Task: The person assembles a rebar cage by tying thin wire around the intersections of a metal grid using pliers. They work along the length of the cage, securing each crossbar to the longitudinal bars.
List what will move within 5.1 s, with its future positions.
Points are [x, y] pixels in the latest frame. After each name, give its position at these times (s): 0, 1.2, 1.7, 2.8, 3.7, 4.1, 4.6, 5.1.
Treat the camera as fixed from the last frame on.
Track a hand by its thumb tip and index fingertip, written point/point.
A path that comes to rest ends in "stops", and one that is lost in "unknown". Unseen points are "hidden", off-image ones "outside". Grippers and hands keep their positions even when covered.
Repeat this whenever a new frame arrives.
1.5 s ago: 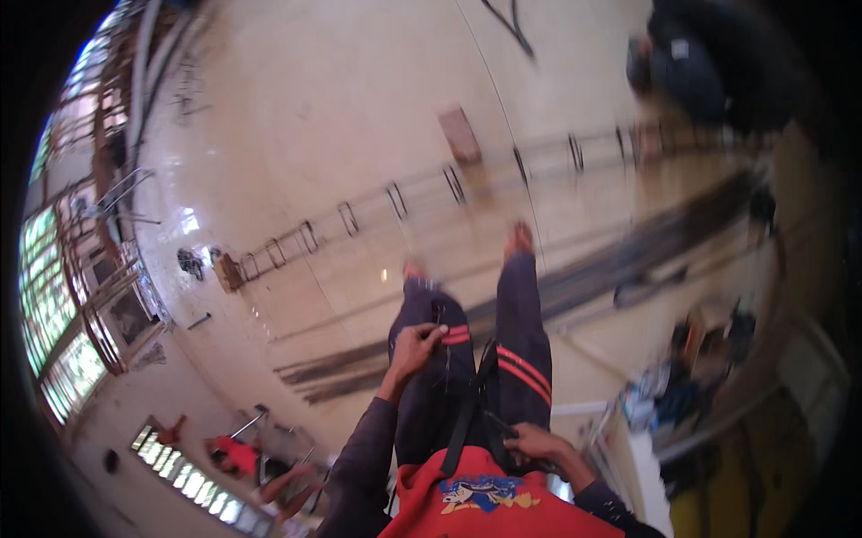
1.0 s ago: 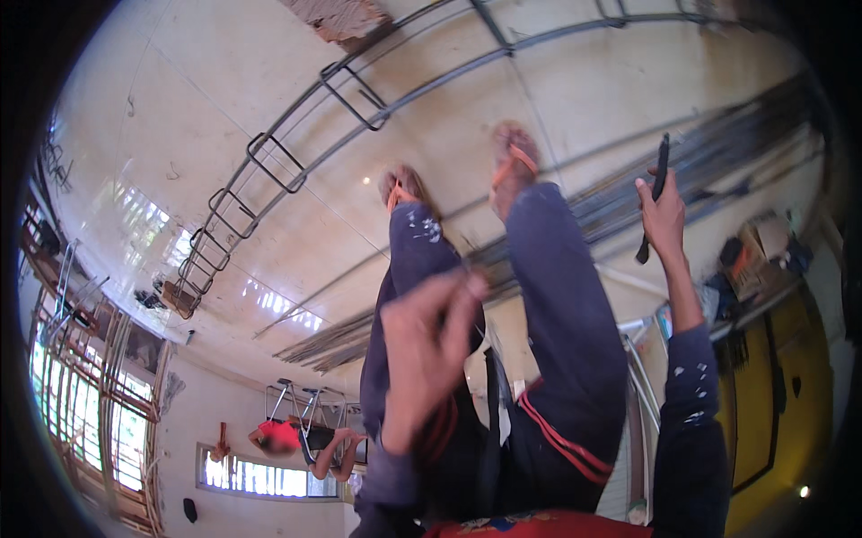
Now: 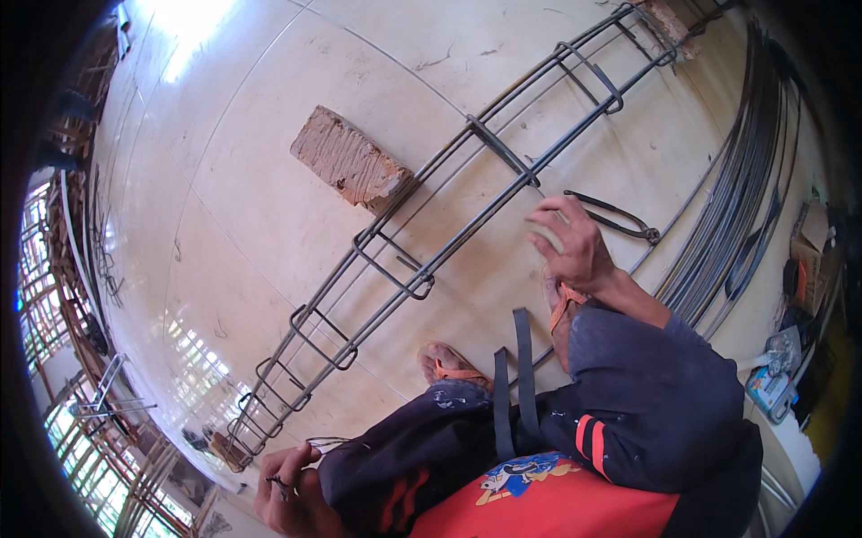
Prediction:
thin tie wire: [304, 457] [349, 460] [343, 385] [309, 312] [390, 307] [484, 266] [506, 258] [495, 263]
long rebar cage: [451, 204] [451, 204] [451, 204] [451, 204] [451, 204] [406, 245] [415, 217] [415, 218]
left hand: [302, 462]/[300, 444] [367, 436]/[357, 417] [342, 335]/[342, 310] [296, 296]/[315, 269] [385, 301]/[387, 291] [411, 293]/[403, 295] [436, 278]/[425, 282] [433, 277]/[424, 281]
right hand: [539, 240]/[536, 218] [456, 240]/[460, 223] [359, 352]/[321, 310] [376, 344]/[369, 332] [430, 293]/[413, 293] [501, 256]/[489, 255] [522, 261]/[512, 252] [517, 266]/[510, 257]

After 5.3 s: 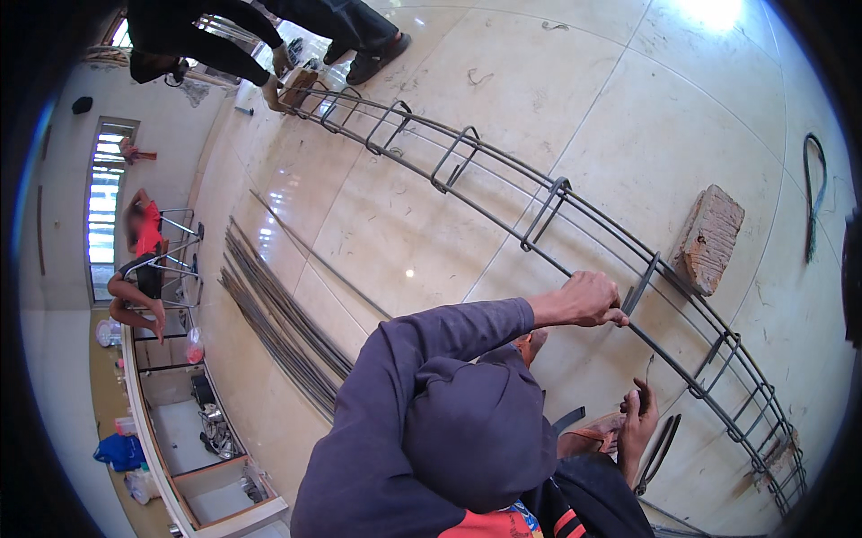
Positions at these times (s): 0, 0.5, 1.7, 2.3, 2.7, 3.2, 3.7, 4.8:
thin tie wire: [646, 377] [628, 372] [615, 383] stops
right hand: [634, 391]/[634, 381] [629, 388]/[632, 380] [678, 378]/[687, 368] [666, 366]/[677, 354] [663, 365]/[675, 354] [641, 352]/[652, 340] [629, 340]/[639, 332] [627, 340]/[635, 334]

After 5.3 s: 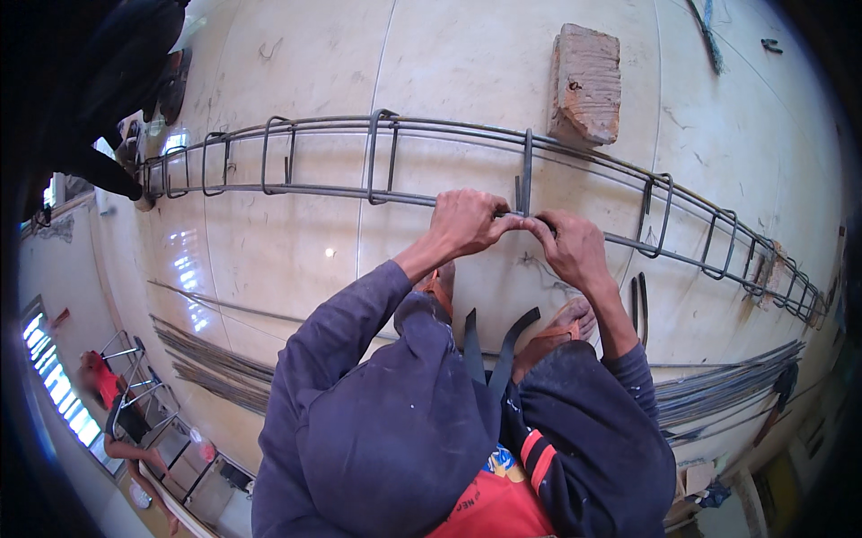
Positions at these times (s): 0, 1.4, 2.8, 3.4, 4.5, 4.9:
black metal pliers: [640, 311] hidden [615, 313] [673, 344] [513, 122] [508, 109]
left hand: [524, 224]/[497, 214] [524, 232]/[492, 217] [515, 228]/[488, 215] [531, 230]/[506, 220] [542, 230]/[515, 225] [540, 235]/[515, 229]
right hand: [530, 220]/[538, 221] [528, 138]/[523, 131] [639, 316]/[628, 325] [679, 332]/[674, 318] [535, 87]/[528, 104] [524, 84]/[515, 92]

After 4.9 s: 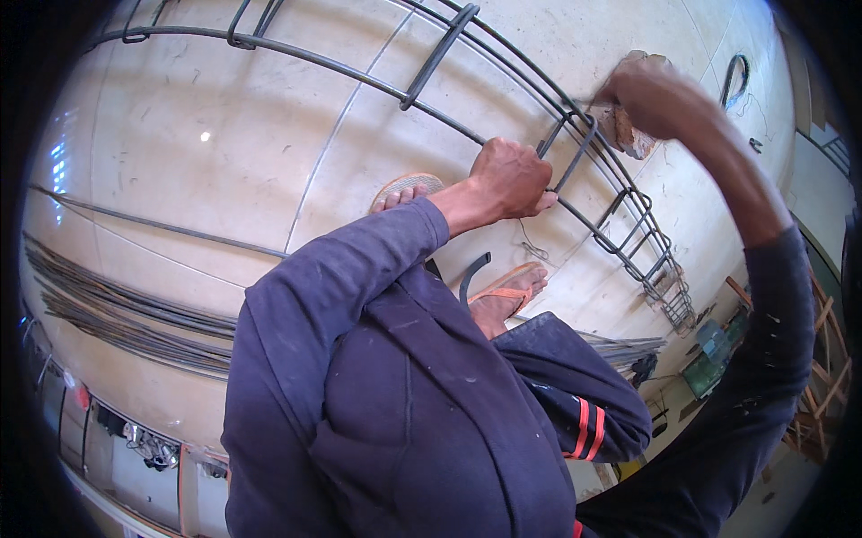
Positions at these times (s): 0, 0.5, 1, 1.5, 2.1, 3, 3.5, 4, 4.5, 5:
black metal pliers: [609, 97] [609, 96] [584, 60] [605, 99] [584, 70] [607, 97] [622, 115] [555, 304] [536, 297] [546, 307]
long rebar cage: [568, 151] [566, 151] [562, 150] [567, 148] [566, 150] [553, 148] [547, 146] [539, 139] [530, 132] [538, 135]
left hand: [549, 202]/[519, 184] [547, 201]/[518, 185] [547, 202]/[516, 186] [548, 201]/[518, 184] [544, 200]/[517, 182] [534, 198]/[512, 172] [529, 194]/[508, 168] [523, 189]/[494, 162] [512, 180]/[476, 155] [513, 183]/[490, 159]
right hand: [628, 85]/[605, 78] [642, 85]/[611, 82] [628, 68]/[593, 56] [643, 92]/[613, 85] [643, 96]/[612, 84] [638, 125]/[616, 106] [647, 151]/[623, 119] [536, 330]/[559, 315] [519, 312]/[543, 304] [508, 243]/[520, 231]

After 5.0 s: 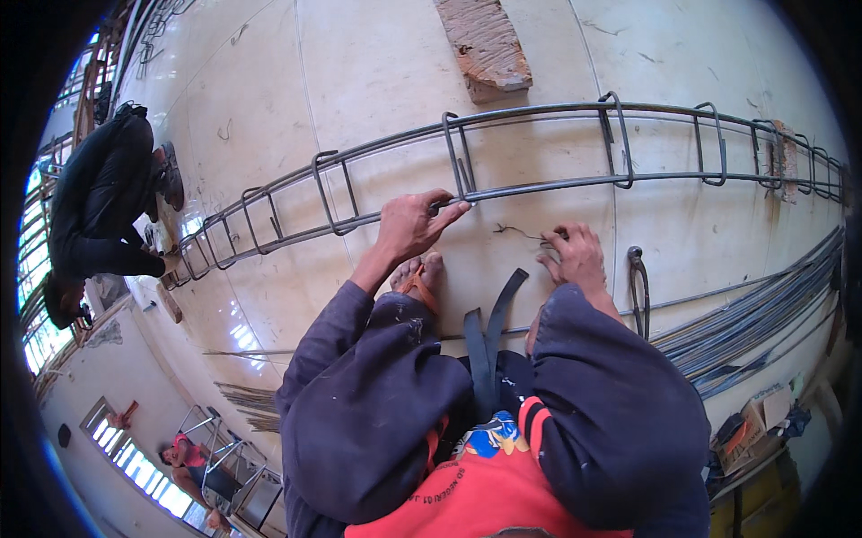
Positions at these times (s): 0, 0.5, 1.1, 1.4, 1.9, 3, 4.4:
thin tie wire: [531, 237] [521, 258] [477, 246] [476, 229] [464, 211] [463, 220] [485, 184]
left hand: [465, 211]/[448, 205] [472, 211]/[455, 205] [476, 211]/[449, 200] [474, 211]/[447, 200] [472, 209]/[460, 193] [477, 206]/[464, 201] [479, 199]/[468, 199]
right hand: [549, 251]/[550, 233] [531, 263]/[532, 251] [493, 258]/[494, 250] [488, 242]/[490, 233] [480, 228]/[478, 213] [476, 236]/[478, 229] [501, 148]/[515, 129]

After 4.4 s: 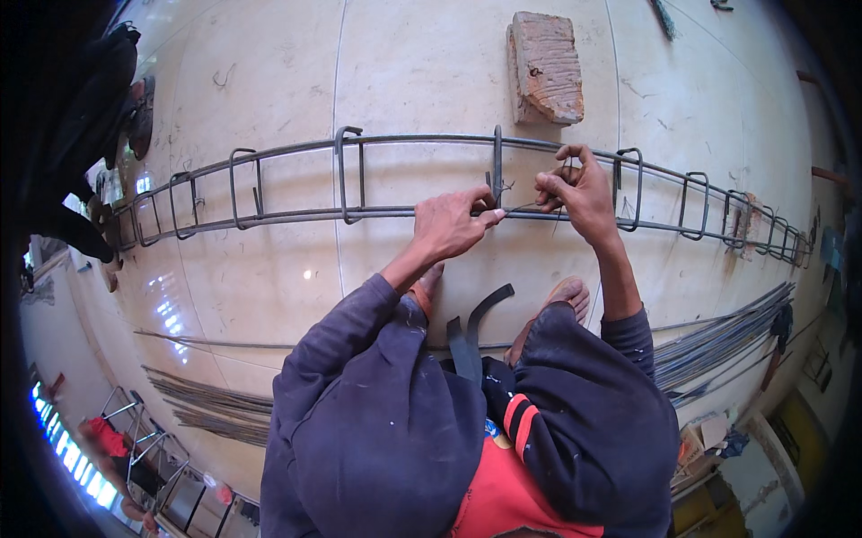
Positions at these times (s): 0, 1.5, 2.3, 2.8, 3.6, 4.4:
thin tie wire: [528, 203] [519, 199] [514, 191] [515, 196] [510, 231] [514, 232]
left hand: [504, 215]/[486, 212] [506, 219]/[484, 209] [504, 220]/[483, 211] [501, 222]/[481, 213] [501, 226]/[483, 214] [497, 234]/[492, 206]
right hand: [541, 173]/[554, 159] [523, 224]/[524, 198] [505, 239]/[506, 208] [525, 233]/[538, 218] [510, 250]/[512, 231] [516, 242]/[501, 232]

